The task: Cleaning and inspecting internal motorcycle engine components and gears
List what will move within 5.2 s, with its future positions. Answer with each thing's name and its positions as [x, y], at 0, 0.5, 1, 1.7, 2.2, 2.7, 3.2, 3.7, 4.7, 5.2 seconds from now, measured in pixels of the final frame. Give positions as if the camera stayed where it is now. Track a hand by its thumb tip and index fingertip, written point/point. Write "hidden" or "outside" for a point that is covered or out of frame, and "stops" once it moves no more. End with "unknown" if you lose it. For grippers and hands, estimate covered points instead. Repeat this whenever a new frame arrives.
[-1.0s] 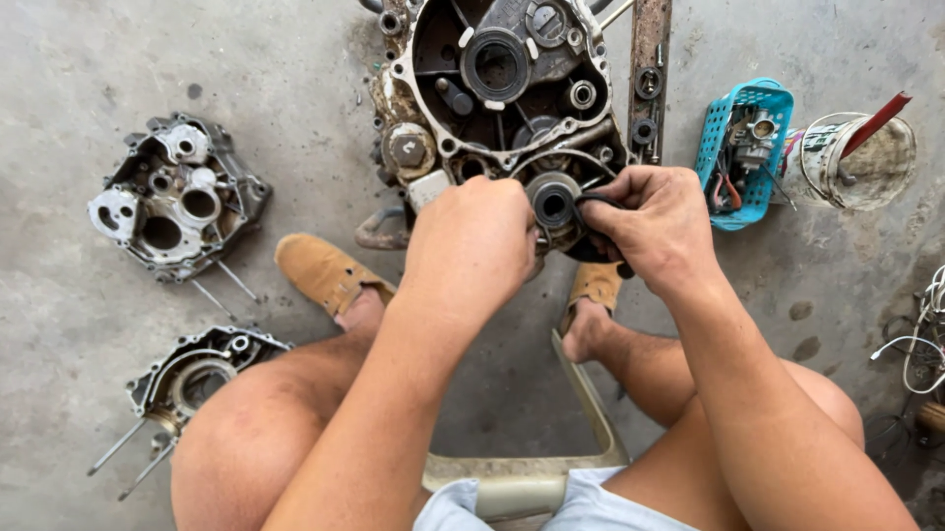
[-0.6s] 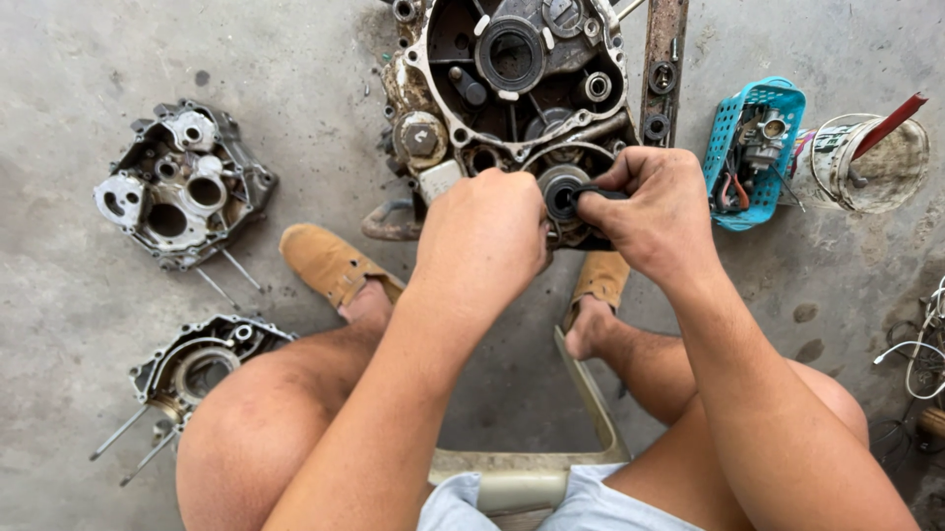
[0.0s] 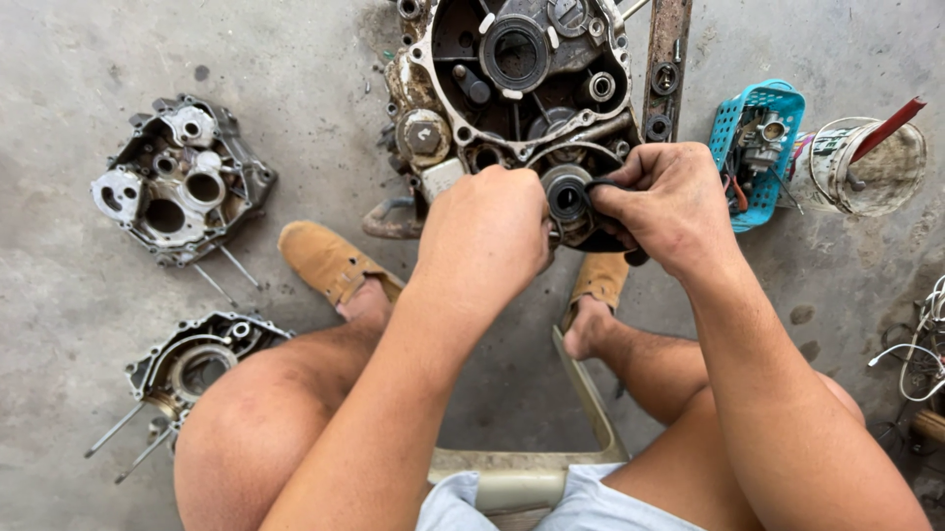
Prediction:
small black cleaning pad: [601, 187] [598, 186] [590, 180] [604, 179] [569, 179] [622, 167] [588, 189] [578, 189] [622, 162] [567, 174]
right hand: [602, 198]/[607, 194] [582, 190]/[587, 182] [584, 184]/[581, 177] [595, 193]/[597, 177] [581, 155]/[589, 186] [614, 175]/[622, 173] [579, 206]/[586, 200] [563, 200]/[574, 199] [611, 170]/[620, 169] [561, 196]/[571, 198]

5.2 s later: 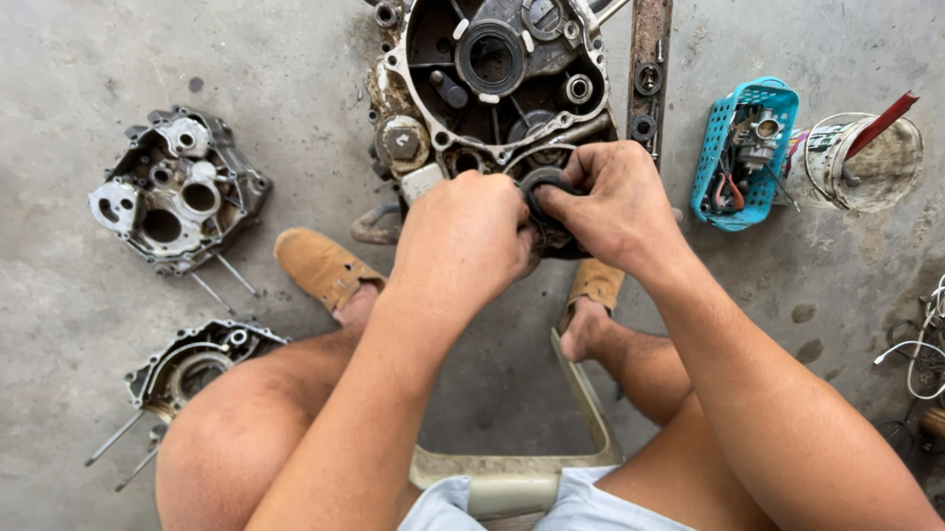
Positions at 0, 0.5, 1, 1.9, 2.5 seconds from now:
small black cleaning pad: [552, 181] [601, 183] [574, 206] [568, 170] [579, 207]
right hand: [546, 203]/[556, 204] [587, 201]/[591, 190] [562, 225]/[571, 216] [556, 168]/[561, 166] [573, 224]/[576, 208]

